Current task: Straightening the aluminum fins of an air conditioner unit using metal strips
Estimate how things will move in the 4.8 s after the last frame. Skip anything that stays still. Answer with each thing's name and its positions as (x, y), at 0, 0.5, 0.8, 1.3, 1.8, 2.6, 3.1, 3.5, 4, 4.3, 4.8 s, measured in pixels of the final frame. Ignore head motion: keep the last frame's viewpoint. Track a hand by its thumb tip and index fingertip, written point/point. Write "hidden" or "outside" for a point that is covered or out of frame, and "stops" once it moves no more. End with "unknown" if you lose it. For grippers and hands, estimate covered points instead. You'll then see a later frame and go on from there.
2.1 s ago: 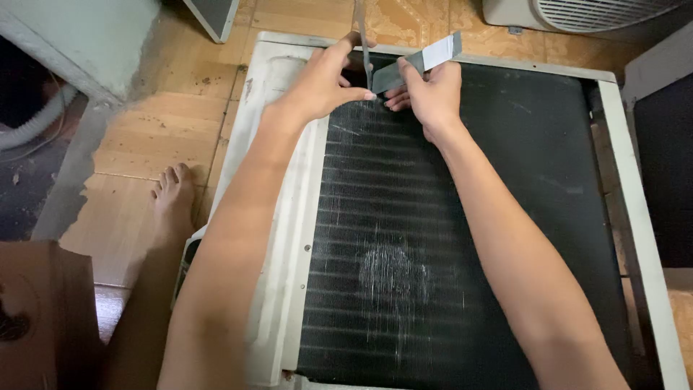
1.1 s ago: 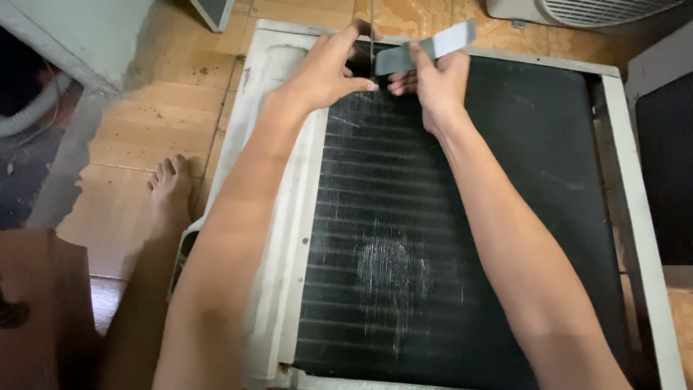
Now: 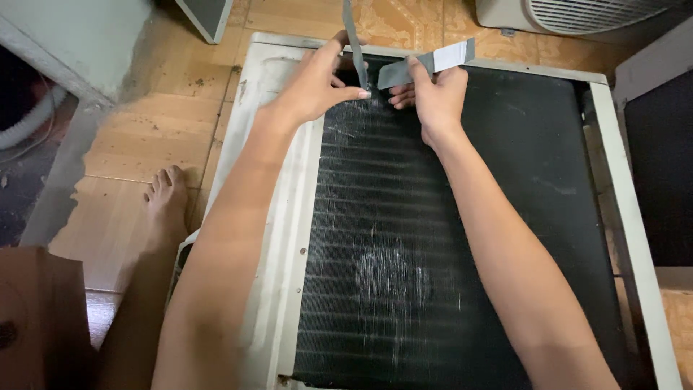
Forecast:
plain gray metal strip: (355, 46) (356, 43) (357, 45) (356, 44) (361, 44) (365, 43) (368, 47) (365, 43) (366, 54) stops
gray metal strip with white label: (426, 64) (426, 63) (421, 64) (417, 65) (414, 72) (412, 66) (409, 68) (418, 65) (418, 56) (414, 55) (405, 53)
left hand: (360, 96)/(362, 37) (367, 81)/(358, 51) (367, 78)/(361, 55) (367, 78)/(362, 54) (370, 79)/(366, 51) (371, 75)/(365, 49) (372, 83)/(368, 54) (369, 85)/(368, 53) (362, 106)/(369, 53) (363, 104)/(365, 55) (362, 105)/(369, 62)
right hand: (414, 62)/(405, 73) (414, 56)/(404, 71) (410, 64)/(402, 70) (405, 69)/(399, 72) (405, 81)/(396, 79) (398, 75)/(391, 85) (393, 72)/(385, 88) (407, 67)/(395, 68) (402, 58)/(400, 64) (396, 60)/(394, 72) (389, 67)/(394, 83)

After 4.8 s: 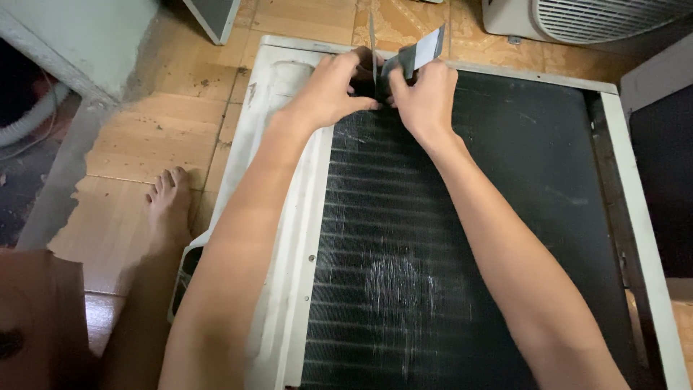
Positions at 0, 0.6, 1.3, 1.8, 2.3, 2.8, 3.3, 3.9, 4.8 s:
plain gray metal strip: (375, 58) (373, 56) (374, 53) (373, 53) (371, 54) (372, 54) (376, 52) (373, 52) (313, 23)
gray metal strip with white label: (415, 57) (418, 58) (410, 54) (413, 61) (428, 60) (424, 69) (424, 70) (420, 71) (449, 54)
left hand: (371, 108)/(379, 65) (370, 105)/(379, 64) (371, 103)/(373, 67) (373, 105)/(376, 65) (368, 105)/(375, 60) (367, 104)/(374, 52) (368, 106)/(375, 58) (369, 106)/(379, 57) (325, 28)/(321, 35)
right hand: (398, 70)/(402, 87) (402, 65)/(401, 80) (395, 65)/(406, 81) (398, 66)/(398, 50) (414, 60)/(410, 51) (405, 72)/(400, 70) (407, 74)/(401, 72) (404, 74)/(397, 72) (442, 45)/(447, 16)

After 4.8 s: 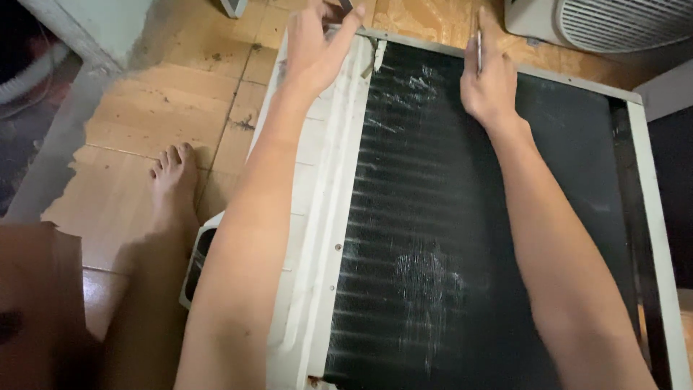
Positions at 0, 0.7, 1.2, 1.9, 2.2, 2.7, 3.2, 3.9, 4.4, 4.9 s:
plain gray metal strip: (346, 5) (285, 202) outside outside outside (150, 364) (149, 352) (126, 353) outside hidden
gray metal strip with white label: (479, 51) (663, 252) outside (640, 385) (614, 385) outside outside outside (651, 372) outside
white air conditioner unit with black fins: (457, 222) (457, 222) (462, 229) (428, 215) (426, 216) (429, 216) (441, 222) (428, 240) (421, 231) (425, 205)
left hand: (360, 11)/(352, 19) (428, 225)/(408, 194) outside outside/(162, 351) (171, 361)/(173, 333) (172, 350)/(168, 317) (169, 348)/(186, 310) (164, 351)/(183, 294) (149, 387)/(166, 340) (221, 313)/(218, 318)
right hand: (473, 41)/(482, 11) (692, 297)/(629, 303) outside outside/(624, 364) (642, 387)/(622, 364) outside/(632, 378) outside/(629, 382) outside/(606, 361) outside/(617, 354) outside

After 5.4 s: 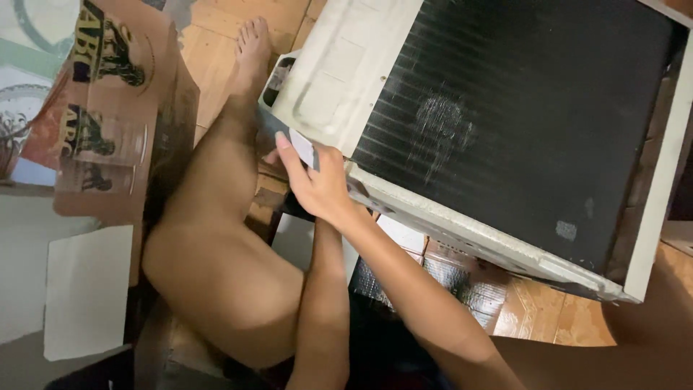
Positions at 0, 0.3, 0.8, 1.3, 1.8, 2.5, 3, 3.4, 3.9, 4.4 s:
plain gray metal strip: hidden hidden hidden hidden hidden (253, 188) (281, 239) (270, 189) (286, 188) (290, 165)
gray metal strip with white label: (289, 139) (290, 128) (312, 123) (326, 105) (329, 102) (447, 138) outside (692, 322) (690, 341) (682, 328)
white air conditioner unit with black fins: (487, 103) (490, 108) (496, 115) (497, 120) (497, 116) (502, 99) (561, 118) (552, 142) (558, 167) (532, 174)
left hand: (267, 31)/(257, 14) (269, 32)/(256, 17) (268, 36)/(258, 29) (262, 47)/(252, 31) (276, 118)/(280, 117) (269, 181)/(276, 175) (307, 225)/(333, 222) (299, 188)/(321, 188) (319, 195)/(342, 201) (317, 186)/(329, 194)
right hand: (281, 143)/(274, 165) (284, 134)/(285, 163) (307, 127)/(301, 155) (325, 109)/(311, 150) (324, 103)/(311, 154) (441, 155)/(414, 159) outside outside/(656, 318) outside/(653, 348) (687, 330)/outside

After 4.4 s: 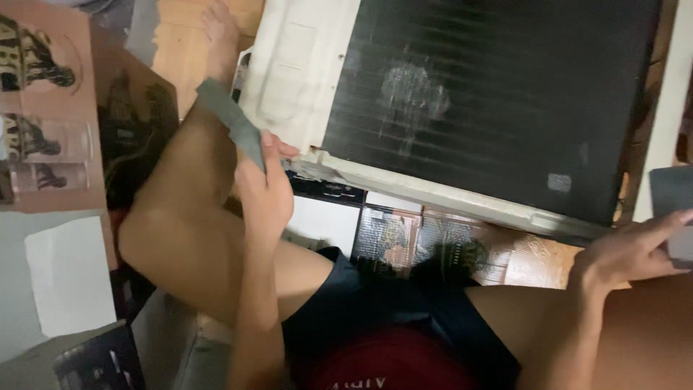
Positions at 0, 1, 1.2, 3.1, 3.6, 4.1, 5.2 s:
plain gray metal strip: (236, 122) outside outside outside outside outside outside
gray metal strip with white label: (677, 217) (683, 86) (643, 59) hidden hidden outside outside
white air conditioner unit with black fins: (460, 65) outside outside (483, 41) (479, 49) (448, 39) (448, 39)
left hand: (267, 138)/(286, 148) (184, 14)/(226, 44) outside outside outside outside outside
right hand: (681, 217)/outside (678, 92)/(670, 134) (628, 63)/(626, 124) unknown

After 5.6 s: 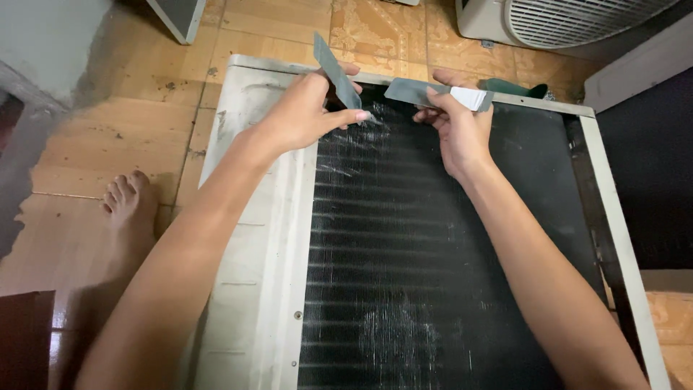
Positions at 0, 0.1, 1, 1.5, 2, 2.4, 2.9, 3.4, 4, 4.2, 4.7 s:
plain gray metal strip: (340, 78) (339, 74) (349, 79) (354, 81) (352, 80) (351, 78) (353, 77) (351, 79) (352, 76) (340, 59) (320, 48)
gray metal strip with white label: (437, 95) (436, 97) (414, 115) (411, 114) (411, 112) (411, 110) (406, 107) (389, 94) (402, 101) (399, 101) (398, 97)
left hand: (359, 117)/(353, 78) (362, 117)/(352, 89) (367, 118)/(354, 102) (371, 112)/(358, 105) (370, 111)/(361, 96) (369, 110)/(358, 88) (370, 111)/(359, 79) (360, 119)/(349, 117) (360, 120)/(358, 98) (355, 98)/(351, 65) (344, 84)/(334, 49)
right hand: (434, 93)/(434, 73) (432, 99)/(432, 77) (406, 117)/(401, 92) (393, 117)/(386, 111) (396, 115)/(388, 111) (395, 114)/(386, 109) (390, 110)/(383, 111) (385, 107)/(378, 116) (384, 102)/(382, 125) (383, 99)/(388, 122) (383, 97)/(387, 118)

